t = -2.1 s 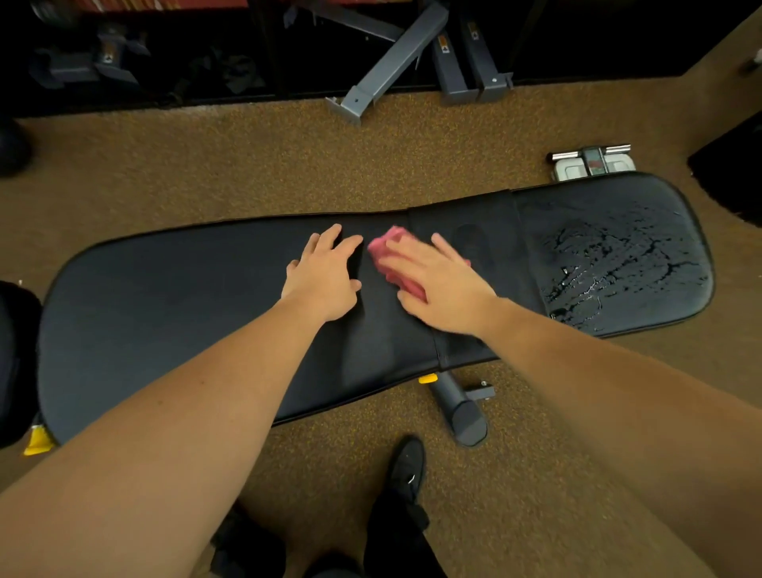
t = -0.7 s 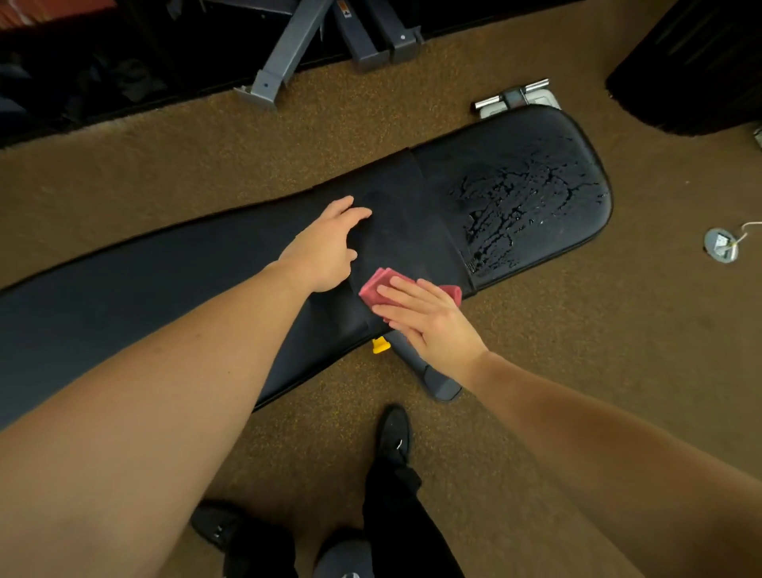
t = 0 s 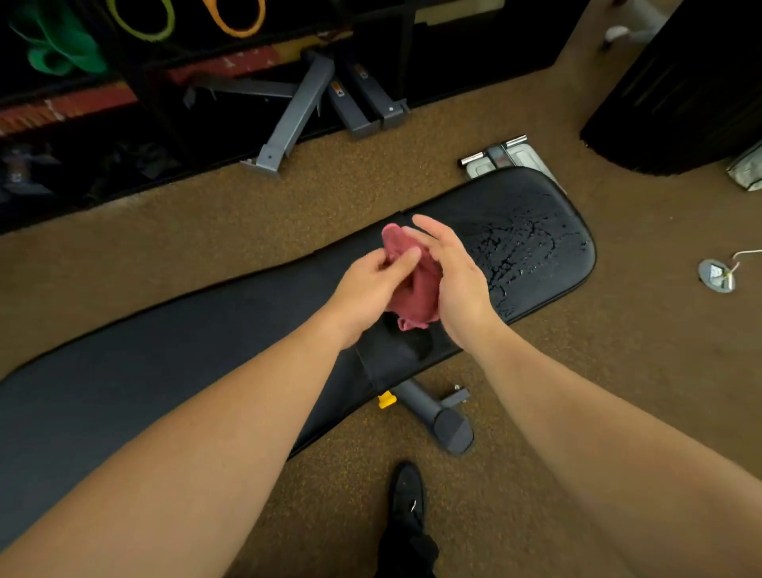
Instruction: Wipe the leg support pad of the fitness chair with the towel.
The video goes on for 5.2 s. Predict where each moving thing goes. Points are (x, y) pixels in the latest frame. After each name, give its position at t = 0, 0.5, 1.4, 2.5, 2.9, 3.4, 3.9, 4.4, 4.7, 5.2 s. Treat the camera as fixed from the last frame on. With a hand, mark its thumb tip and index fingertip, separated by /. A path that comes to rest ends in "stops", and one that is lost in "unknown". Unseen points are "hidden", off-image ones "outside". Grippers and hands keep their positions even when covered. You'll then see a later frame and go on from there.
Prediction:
pink towel: (414, 281) (426, 230) (448, 204) (485, 302) (493, 239) (423, 241) (464, 318) (442, 203) (448, 223) (469, 275)
left hand: (414, 250)/(420, 257) (402, 197)/(397, 199) (397, 304)/(388, 225) stops
right hand: (430, 250)/(409, 224) (448, 198)/(434, 221) (442, 238)/(415, 216) (489, 334)/(457, 310) (493, 219)/(491, 208) (427, 255)/(410, 231) (476, 332)/(447, 299) (423, 216)/(416, 188) (427, 252)/(416, 220) (447, 302)/(434, 282)

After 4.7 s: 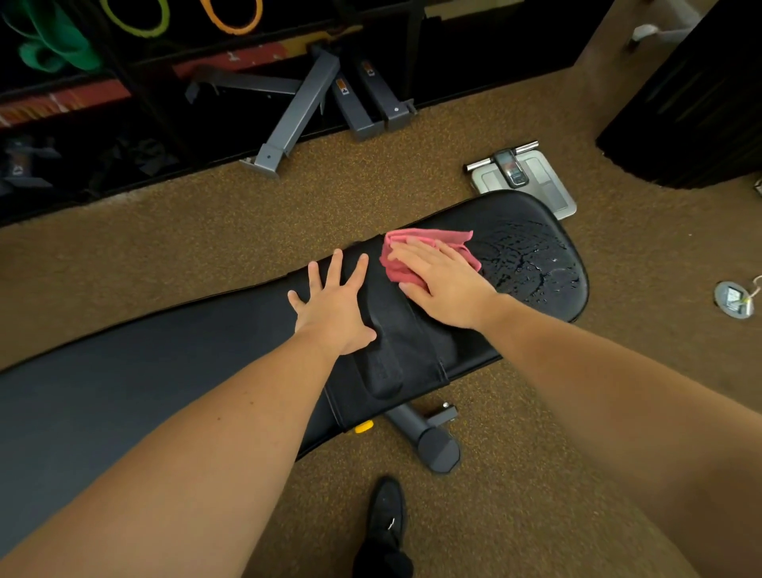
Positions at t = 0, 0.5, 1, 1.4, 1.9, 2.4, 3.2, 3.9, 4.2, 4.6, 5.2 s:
pink towel: (429, 253) (445, 312) (459, 349) (592, 303) (517, 338) (458, 390) (494, 347) (456, 357) (585, 353) (576, 268) (525, 198)
left hand: (370, 335)/(362, 252) (369, 334)/(362, 252) (415, 358)/(405, 274) (411, 354)/(391, 270) (412, 356)/(394, 271) (413, 357)/(394, 272) (413, 356)/(395, 271) (412, 352)/(394, 276) (419, 323)/(402, 248) (412, 307)/(381, 224) (414, 305)/(374, 220)
right hand: (404, 282)/(395, 246) (420, 340)/(408, 316) (446, 376)/(429, 349) (577, 314)/(582, 295) (501, 356)/(511, 318) (464, 382)/(457, 358) (468, 365)/(485, 330) (443, 384)/(440, 346) (600, 348)/(605, 315) (569, 273)/(569, 245) (527, 213)/(511, 193)

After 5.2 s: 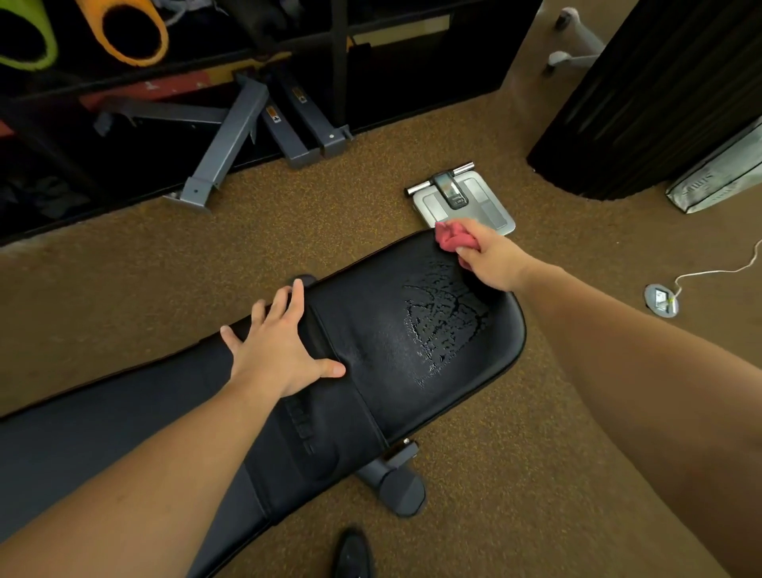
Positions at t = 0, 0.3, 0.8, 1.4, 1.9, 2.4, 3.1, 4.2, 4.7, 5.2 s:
pink towel: (455, 237) (419, 240) (337, 282) (383, 243) (439, 231) (495, 273) (495, 342) (367, 363) (385, 371) (334, 318)
left hand: (346, 364)/(295, 273) (346, 365)/(287, 276) (346, 365)/(279, 284) (346, 365)/(279, 283) (346, 363)/(279, 281) (346, 365)/(278, 282) (327, 391)/(292, 303) stops
right hand: (458, 252)/(440, 232) (430, 252)/(410, 229) (327, 300)/(310, 275) (370, 248)/(380, 246) (435, 235)/(433, 225) (492, 280)/(481, 264) (501, 318)/(508, 309) (363, 400)/(339, 369) (393, 335)/(376, 317) (334, 330)/(333, 287)

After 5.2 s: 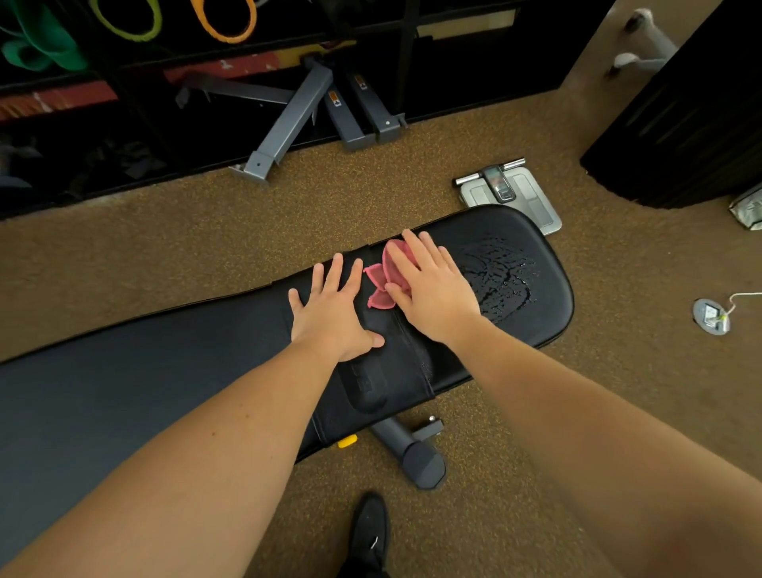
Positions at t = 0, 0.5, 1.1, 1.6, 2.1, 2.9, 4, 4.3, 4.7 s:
pink towel: (393, 274) (416, 347) (539, 304) (459, 341) (482, 364) (431, 352) (436, 344) (453, 377) (543, 277)
left hand: (383, 338)/(357, 256) (382, 339)/(356, 256) (399, 367)/(374, 276) stops
right hand: (392, 284)/(395, 246) (424, 355)/(408, 328) (546, 301)/(564, 266) (468, 345)/(465, 316) (495, 348)/(481, 333) (438, 360)/(429, 340) (439, 350)/(417, 331) (461, 381)/(436, 369) (543, 278)/(548, 253)

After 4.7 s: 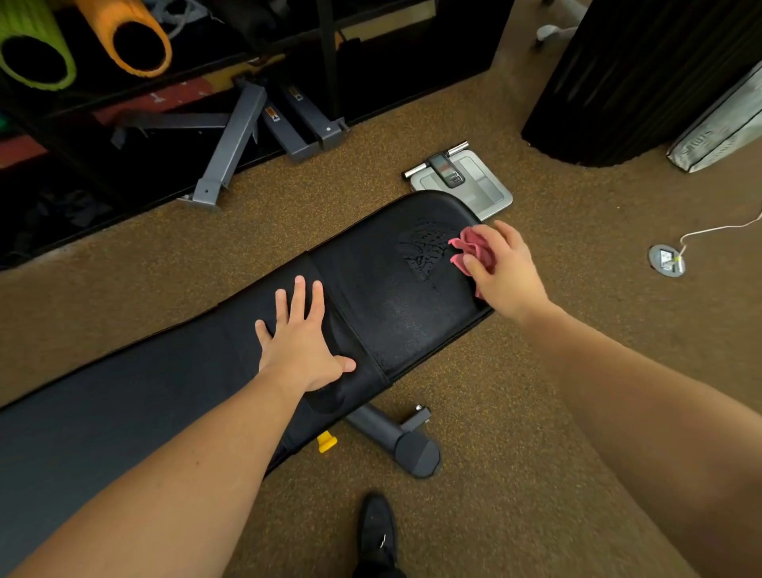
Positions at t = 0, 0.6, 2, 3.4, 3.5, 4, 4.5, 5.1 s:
pink towel: (474, 251) (393, 326) (435, 203) (397, 310) (382, 296) (371, 233) (428, 222) (392, 277)
right hand: (473, 252)/(474, 228) (395, 329)/(381, 311) (428, 211)/(426, 194) (370, 338)/(349, 314) (355, 317)/(336, 295) (348, 238)/(340, 222) (421, 216)/(420, 207) (462, 288)/(444, 276)

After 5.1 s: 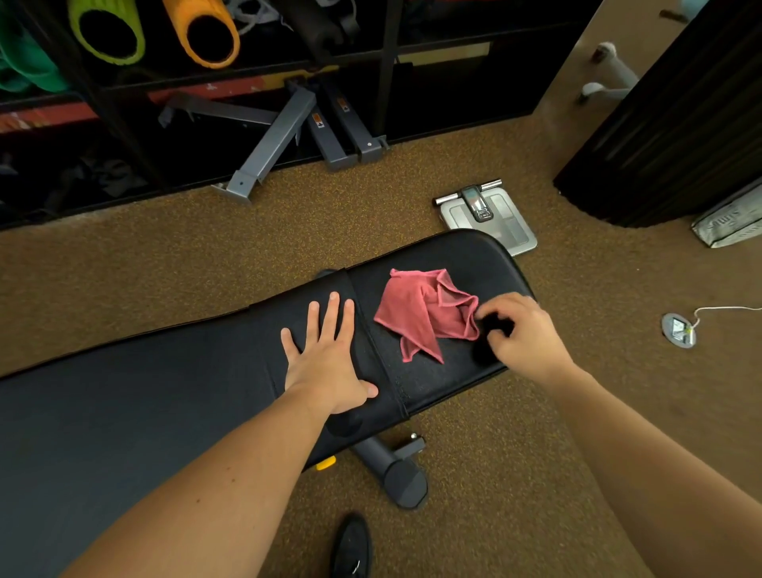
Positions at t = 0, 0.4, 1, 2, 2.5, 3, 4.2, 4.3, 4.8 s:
pink towel: (426, 310) (417, 309) (464, 254) (429, 319) (496, 271) (417, 349) (497, 266) (434, 313) (468, 284)
right hand: (494, 334)/(480, 319) (383, 330)/(376, 296) (446, 254)/(446, 234) (405, 322)/(400, 293) (499, 274)/(508, 252) (414, 356)/(407, 334) (508, 300)/(491, 271) (421, 336)/(412, 302) (452, 298)/(448, 270)

